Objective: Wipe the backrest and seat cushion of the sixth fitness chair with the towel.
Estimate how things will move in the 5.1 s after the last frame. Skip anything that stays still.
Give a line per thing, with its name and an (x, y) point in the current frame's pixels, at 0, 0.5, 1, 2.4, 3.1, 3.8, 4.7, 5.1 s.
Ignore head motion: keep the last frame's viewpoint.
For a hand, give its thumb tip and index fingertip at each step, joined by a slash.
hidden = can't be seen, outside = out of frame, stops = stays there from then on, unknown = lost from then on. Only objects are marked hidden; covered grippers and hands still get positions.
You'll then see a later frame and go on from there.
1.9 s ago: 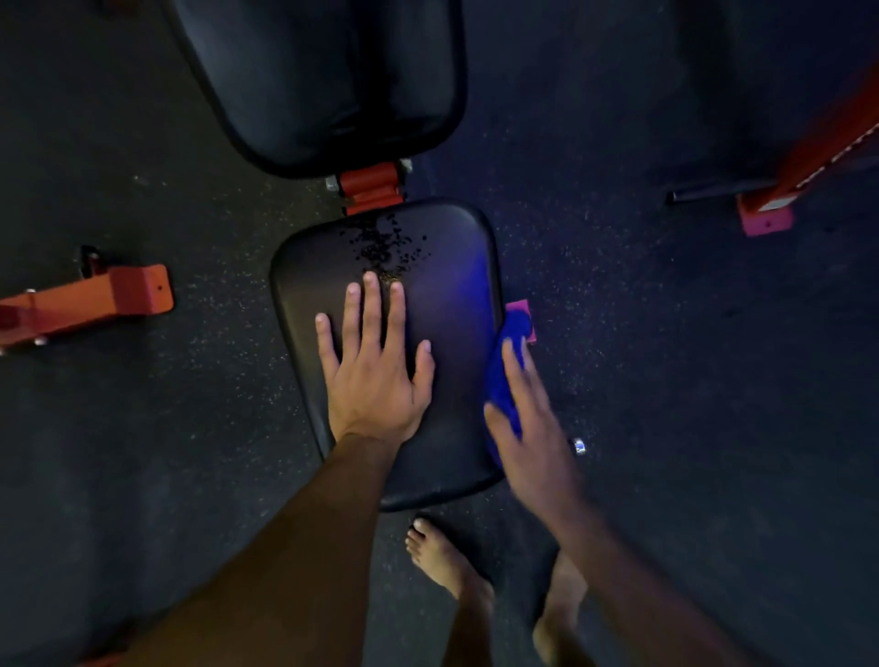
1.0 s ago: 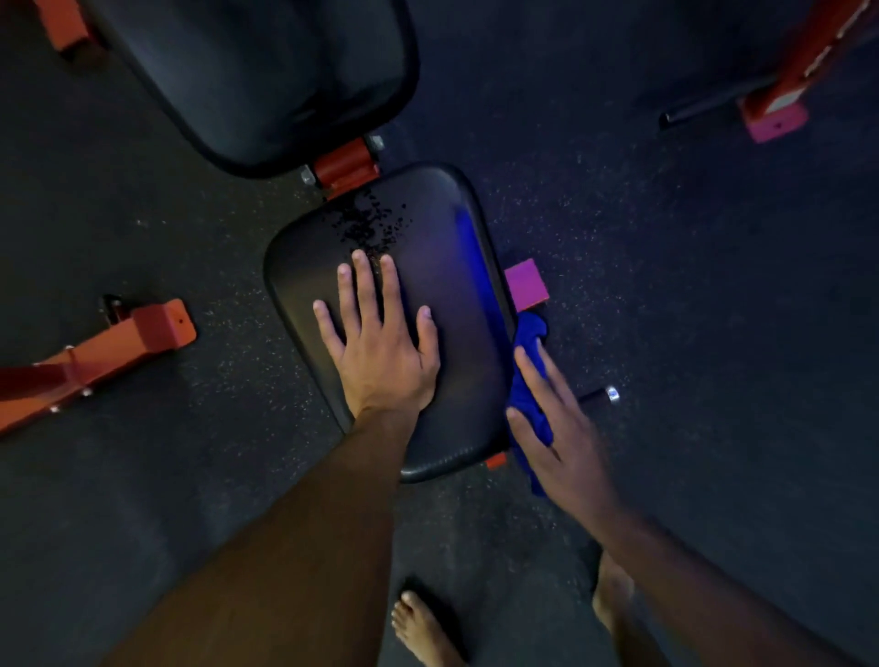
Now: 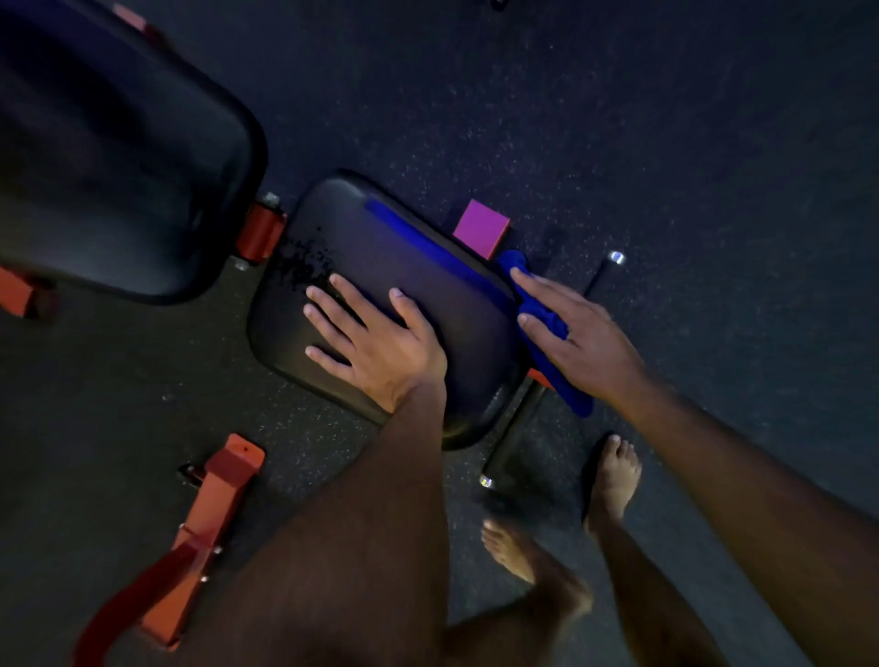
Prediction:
blue and black towel: (544, 330) (560, 367) (464, 445) (454, 448) (420, 442) (359, 421) (163, 355) (251, 200)
left hand: (389, 297)/(332, 286) (394, 296)/(332, 283) (413, 378)/(439, 317) (410, 383)/(440, 325) (369, 359)/(423, 332) (365, 354)/(417, 331) (1, 157)/(114, 121) (1, 153)/(109, 120)
right hand: (524, 318)/(516, 273) (558, 344)/(578, 301) (454, 435)/(495, 402) (461, 432)/(501, 412) (438, 451)/(473, 452) (373, 423)/(408, 442) (146, 336)/(198, 320) (226, 192)/(266, 161)

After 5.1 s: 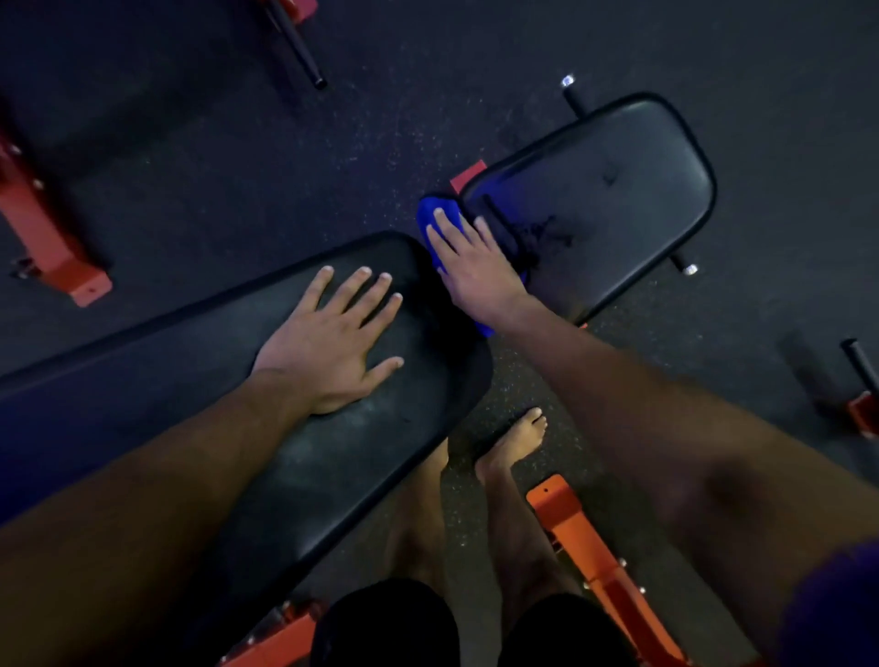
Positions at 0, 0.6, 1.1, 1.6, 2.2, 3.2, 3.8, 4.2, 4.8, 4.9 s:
blue and black towel: (460, 257) (535, 331) (497, 283) (500, 284) (549, 316) (476, 209) (558, 276) (565, 258) (564, 260) (552, 266)
left hand: (399, 355)/(392, 289) (399, 351)/(393, 281) (400, 352)/(395, 281) (401, 351)/(396, 281) (399, 351)/(396, 282) (401, 348)/(398, 279) (405, 346)/(409, 283) (456, 314)/(442, 275) (480, 315)/(488, 254) (481, 314)/(491, 254)
right hand: (446, 272)/(437, 233) (523, 334)/(520, 321) (477, 285)/(467, 265) (486, 269)/(474, 270) (553, 339)/(531, 292) (475, 223)/(461, 181) (553, 293)/(551, 251) (579, 267)/(584, 223) (544, 276)/(570, 237) (537, 282)/(556, 238)

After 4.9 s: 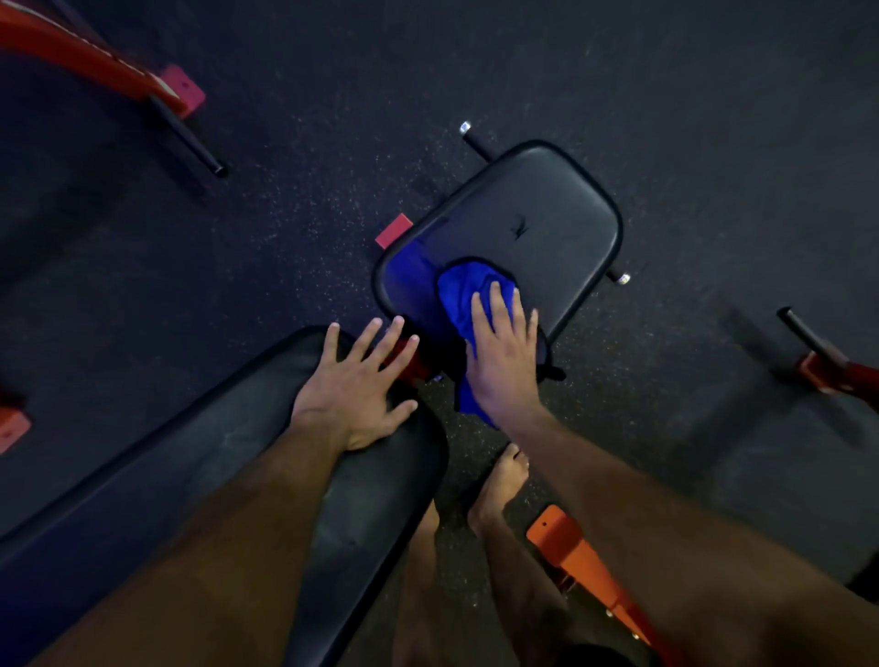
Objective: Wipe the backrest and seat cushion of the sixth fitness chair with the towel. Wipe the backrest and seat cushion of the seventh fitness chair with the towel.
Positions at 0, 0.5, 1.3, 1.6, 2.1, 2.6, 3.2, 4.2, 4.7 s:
blue and black towel: (481, 326) (545, 252) (525, 216) (437, 217) (451, 298) (707, 598) hidden hidden hidden
left hand: (418, 396)/(415, 330) (417, 395)/(415, 331) (416, 394)/(415, 328) (417, 393)/(415, 329) (418, 398)/(414, 336) (558, 611)/(536, 432) unknown
right hand: (470, 346)/(478, 298) (515, 270)/(536, 232) (497, 233)/(505, 196) (436, 220)/(424, 189) (461, 319)/(440, 281) (700, 606)/(645, 551) unknown

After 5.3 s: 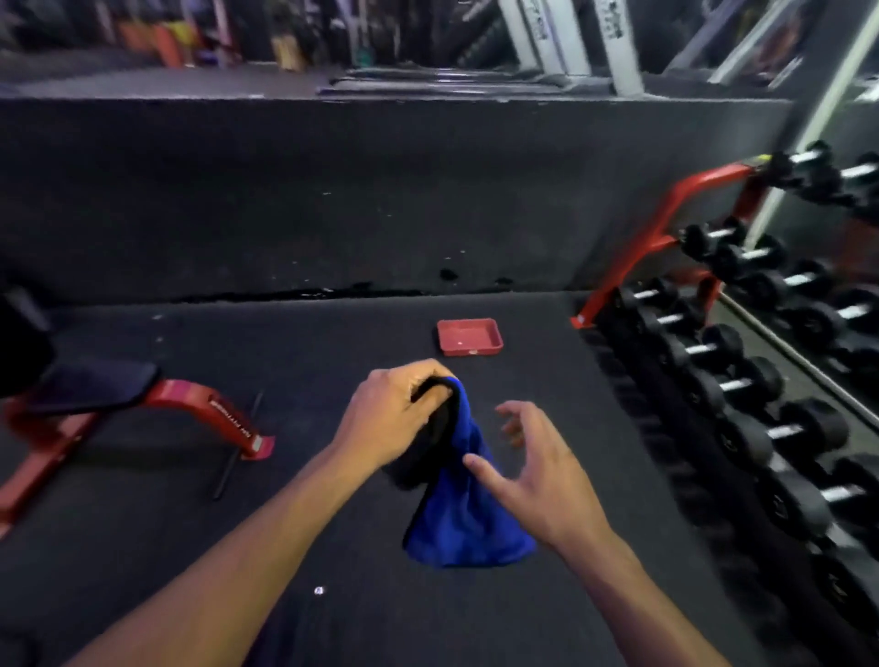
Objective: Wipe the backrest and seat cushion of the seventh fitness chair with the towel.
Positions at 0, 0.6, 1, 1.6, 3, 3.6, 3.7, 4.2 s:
blue and black towel: (453, 481) (324, 352) (300, 299) (208, 260) outside outside outside outside
left hand: (440, 383)/(451, 381) (341, 303)/(335, 298) (264, 245)/(267, 249) (150, 281)/(156, 261) outside outside outside outside
right hand: (464, 456)/(487, 420) (356, 315)/(354, 317) (326, 293)/(326, 291) (191, 231)/(186, 221) outside outside outside outside

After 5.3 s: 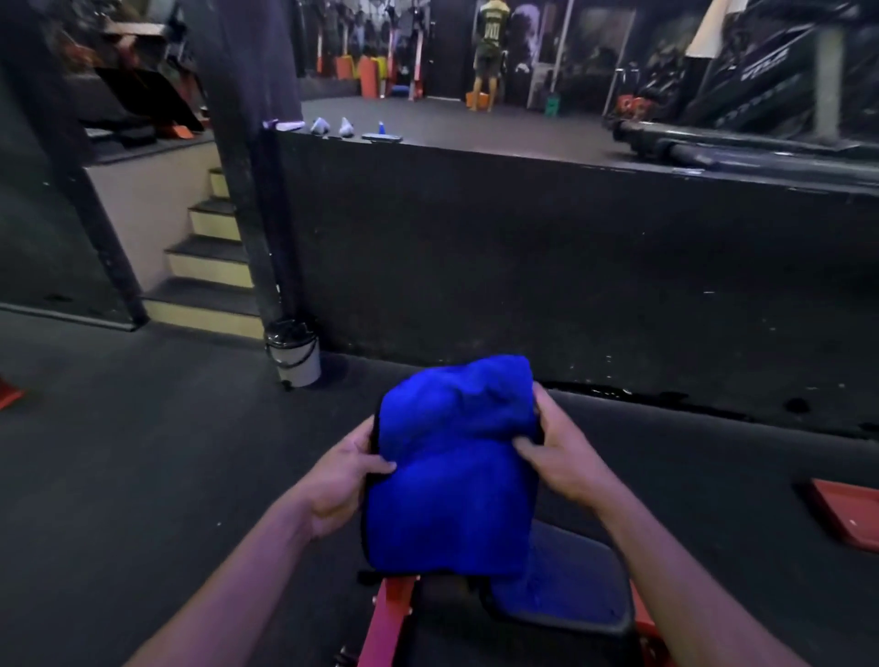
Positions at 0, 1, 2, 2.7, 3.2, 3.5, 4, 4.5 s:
blue and black towel: (450, 468) (453, 442) (485, 424) (472, 437) (479, 402) (481, 388) (481, 413) (511, 501)
left hand: (397, 475)/(417, 420) (378, 414)/(397, 409) (455, 437)/(444, 425) (446, 468)/(448, 455) (447, 465)/(450, 447) (450, 456)/(456, 438) (448, 467)/(456, 446) (437, 427)/(452, 426)
right hand: (520, 450)/(502, 383) (503, 445)/(498, 428) (460, 445)/(461, 409) (450, 466)/(449, 432) (456, 407)/(462, 395) (459, 403)/(461, 388) (457, 428)/(459, 408) (523, 482)/(528, 481)

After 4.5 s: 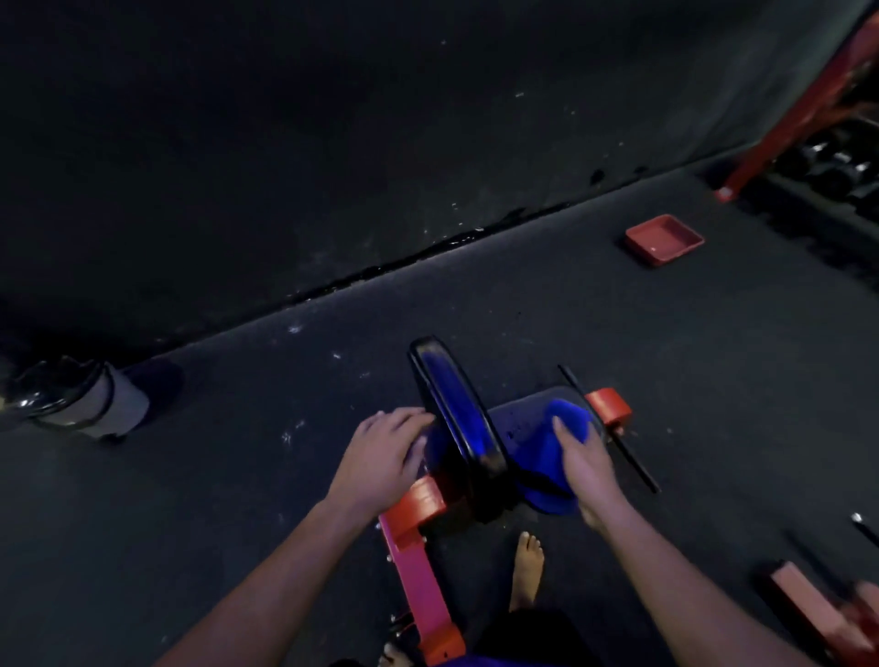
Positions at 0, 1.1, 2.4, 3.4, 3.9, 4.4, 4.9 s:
blue and black towel: (554, 457) (493, 512) (497, 510) (516, 600) (502, 582) (497, 576) (502, 600)
left hand: (426, 436)/(434, 416) (457, 448)/(507, 461) (449, 442)/(492, 464) (456, 614)/(529, 589) (505, 568)/(533, 543) (448, 633)/(478, 611) (441, 621)/(501, 604)
right hand: (555, 431)/(553, 421) (529, 491)/(526, 487) (519, 499)/(513, 491) (560, 590)/(556, 570) (529, 573)/(531, 545) (553, 595)/(542, 558) (533, 576)/(529, 560)

